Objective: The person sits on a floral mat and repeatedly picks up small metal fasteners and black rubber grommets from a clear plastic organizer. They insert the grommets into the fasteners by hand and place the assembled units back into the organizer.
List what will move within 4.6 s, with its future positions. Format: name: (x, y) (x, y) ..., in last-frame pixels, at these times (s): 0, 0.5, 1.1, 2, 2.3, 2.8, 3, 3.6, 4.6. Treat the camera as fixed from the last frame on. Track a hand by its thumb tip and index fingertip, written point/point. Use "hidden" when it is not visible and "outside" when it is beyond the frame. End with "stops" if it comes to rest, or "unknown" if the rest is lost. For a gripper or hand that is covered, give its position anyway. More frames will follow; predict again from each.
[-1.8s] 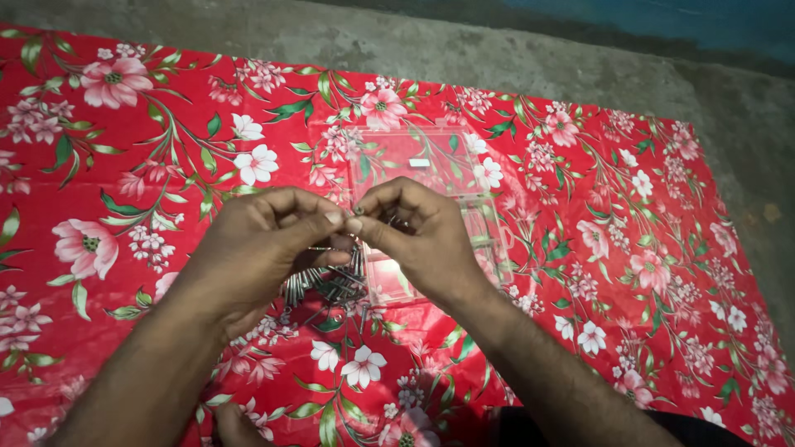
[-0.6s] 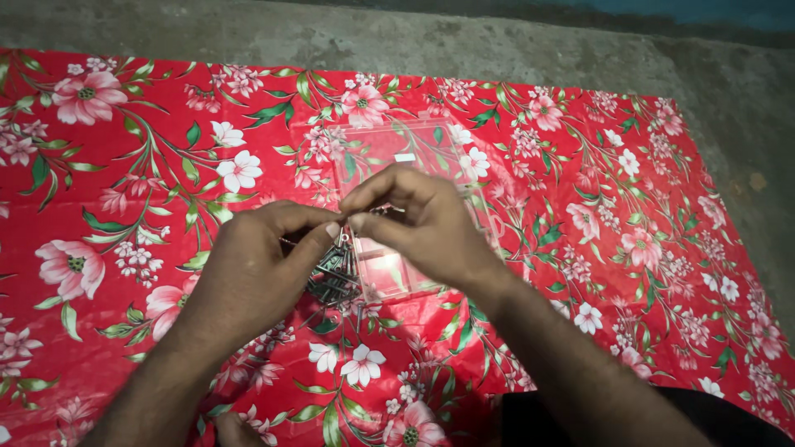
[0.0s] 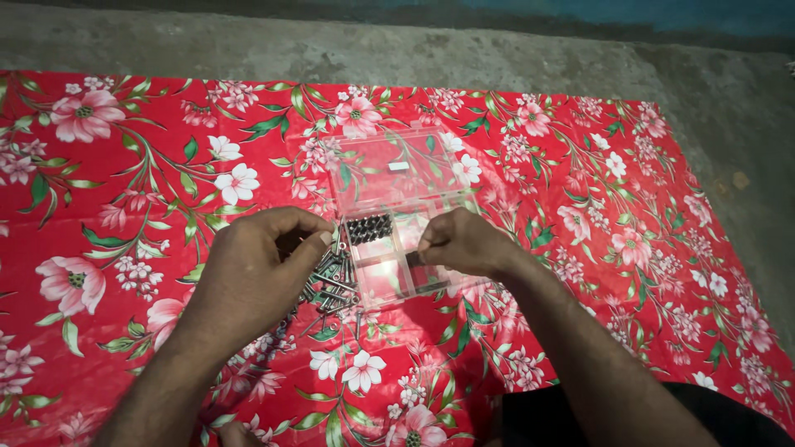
left hand: (326, 239)/(328, 237) (330, 245)/(324, 244) (326, 248)/(326, 244) (308, 225)/(309, 218) (290, 202)/(289, 205) (295, 205)/(295, 206) (296, 205)/(294, 208) (300, 205)/(297, 205) (300, 212)/(298, 212)
right hand: (427, 258)/(427, 255) (428, 274)/(435, 256) (427, 267)/(429, 261) (387, 264)/(393, 253) (361, 283)/(347, 273) (348, 292)/(327, 274) (319, 255)/(292, 226) (326, 267)/(311, 269) (311, 291)/(304, 287)

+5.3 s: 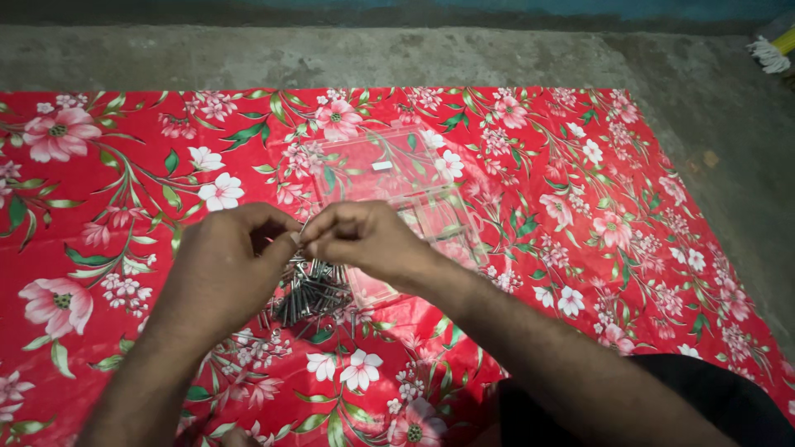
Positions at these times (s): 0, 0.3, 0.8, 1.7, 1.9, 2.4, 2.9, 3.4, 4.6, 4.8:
small black screw: (299, 238) (323, 231) (331, 225) (339, 221) (337, 224) (336, 228) (336, 228) (336, 229) (335, 219) (339, 222)
left hand: (292, 239)/(291, 235) (311, 239)/(313, 230) (325, 233)/(329, 206) (338, 243)/(332, 206) (337, 246)/(339, 204) (340, 246)/(336, 209) (343, 243)/(338, 207) (343, 244)/(340, 211) (331, 233)/(324, 207) (333, 232)/(330, 210)
right hand: (315, 249)/(306, 241) (342, 236)/(337, 227) (353, 225)/(346, 226) (356, 210)/(343, 214) (355, 216)/(346, 194) (353, 222)/(344, 191) (352, 224)/(340, 190) (352, 228)/(338, 191) (357, 217)/(343, 199) (357, 214)/(339, 208)

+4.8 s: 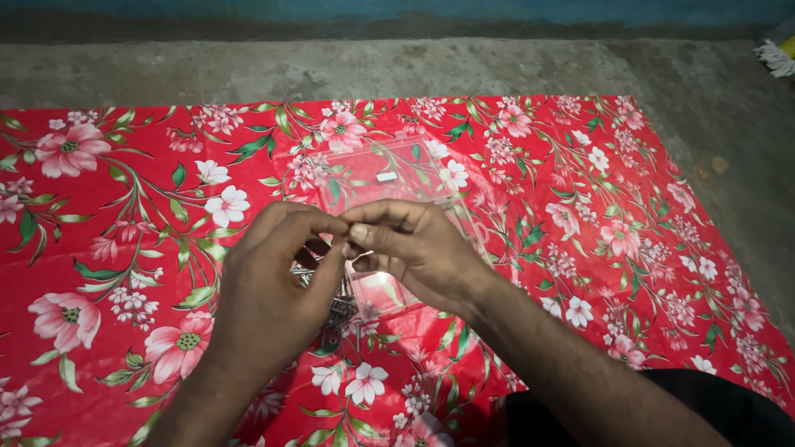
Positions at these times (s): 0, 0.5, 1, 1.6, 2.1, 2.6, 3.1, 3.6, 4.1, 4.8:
right hand: (365, 229)/(347, 222) (359, 240)/(341, 244) (355, 243)/(339, 236) (365, 233)/(362, 241) (367, 233)/(351, 241) (365, 233)/(356, 241) (372, 231)/(351, 237) (368, 248)/(358, 241) (371, 245)/(361, 240) (417, 274)/(416, 270)

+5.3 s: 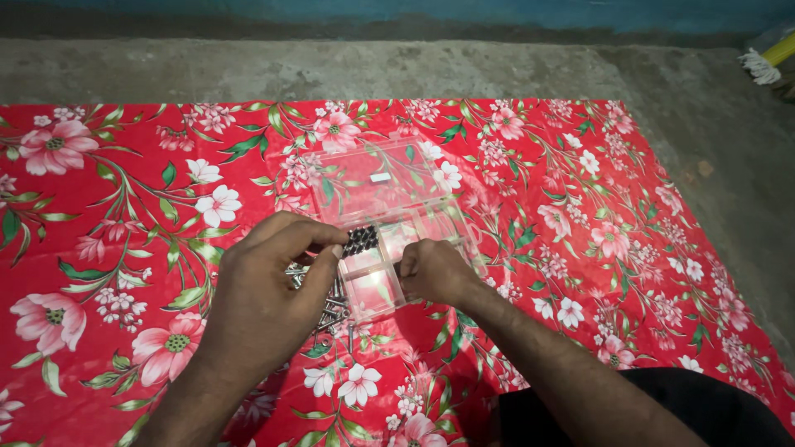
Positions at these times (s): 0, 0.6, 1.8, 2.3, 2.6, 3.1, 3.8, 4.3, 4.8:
left hand: (333, 252)/(338, 237) (333, 254)/(337, 237) (314, 239)/(315, 220) (293, 236)/(296, 222) (291, 238)/(294, 224) (292, 237)/(295, 226) (293, 236)/(293, 225) (287, 235)/(290, 224) (285, 237)/(288, 226)
right hand: (406, 283)/(410, 278) (411, 281)/(420, 270) (360, 299)/(349, 297) (332, 330)/(327, 326) (296, 346)/(268, 331) (314, 313)/(298, 286) (318, 331)/(292, 315) (323, 301)/(297, 297) (276, 333)/(260, 313)

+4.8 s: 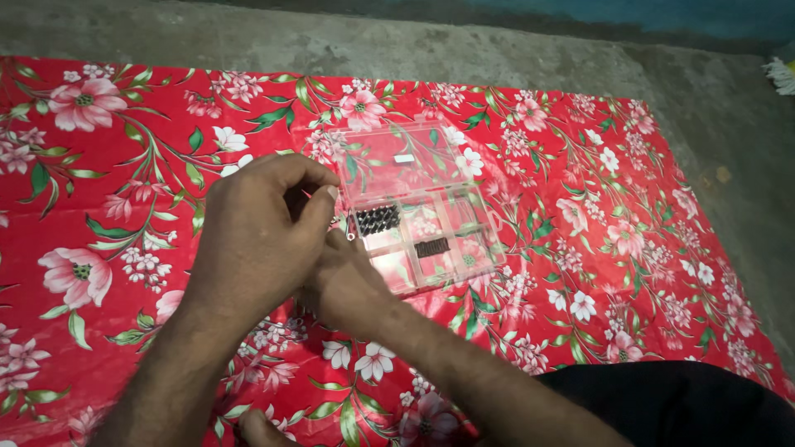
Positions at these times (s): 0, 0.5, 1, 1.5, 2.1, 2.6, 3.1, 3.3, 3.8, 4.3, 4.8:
left hand: (324, 193)/(327, 184) (331, 196)/(328, 186) (329, 198)/(329, 188) (367, 221)/(366, 197) (376, 219)/(373, 207) (373, 217)/(373, 200) (384, 228)/(382, 181) (384, 226)/(379, 181) (385, 229)/(384, 186) (383, 232)/(385, 193) (388, 233)/(385, 194)
right hand: (299, 296)/(285, 275) (283, 279)/(277, 263) (294, 284)/(296, 263) (399, 208)/(396, 214) (399, 211)/(395, 219) (393, 223)/(382, 197) (399, 208)/(384, 189) (399, 209)/(381, 190) (401, 206)/(386, 186) (398, 214)/(386, 182) (399, 211)/(385, 179)

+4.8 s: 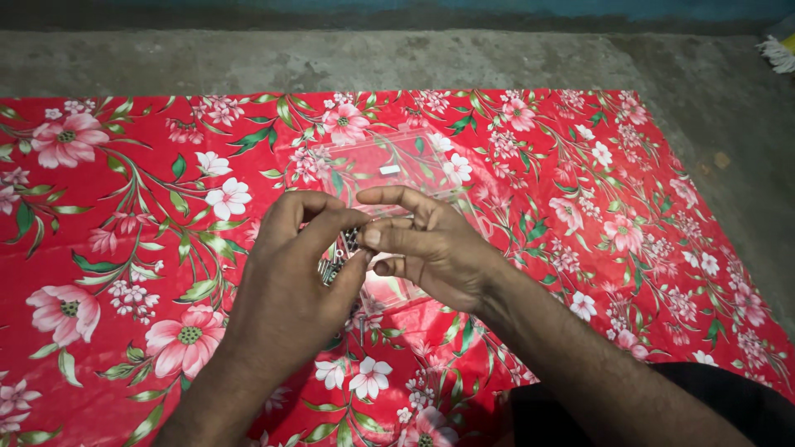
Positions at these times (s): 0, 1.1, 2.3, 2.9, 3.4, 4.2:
small black screw: (361, 236) (361, 232) (359, 234) (359, 228) (356, 229) (415, 246)
left hand: (363, 258)/(358, 218) (360, 256)/(359, 208) (352, 241)/(363, 231) (344, 233)/(355, 241) (350, 236)/(363, 252) (353, 248)/(354, 258)
right hand: (375, 233)/(363, 199) (378, 235)/(362, 199) (368, 242)/(366, 233) (372, 238)/(367, 221) (369, 237)/(365, 219) (420, 252)/(418, 246)

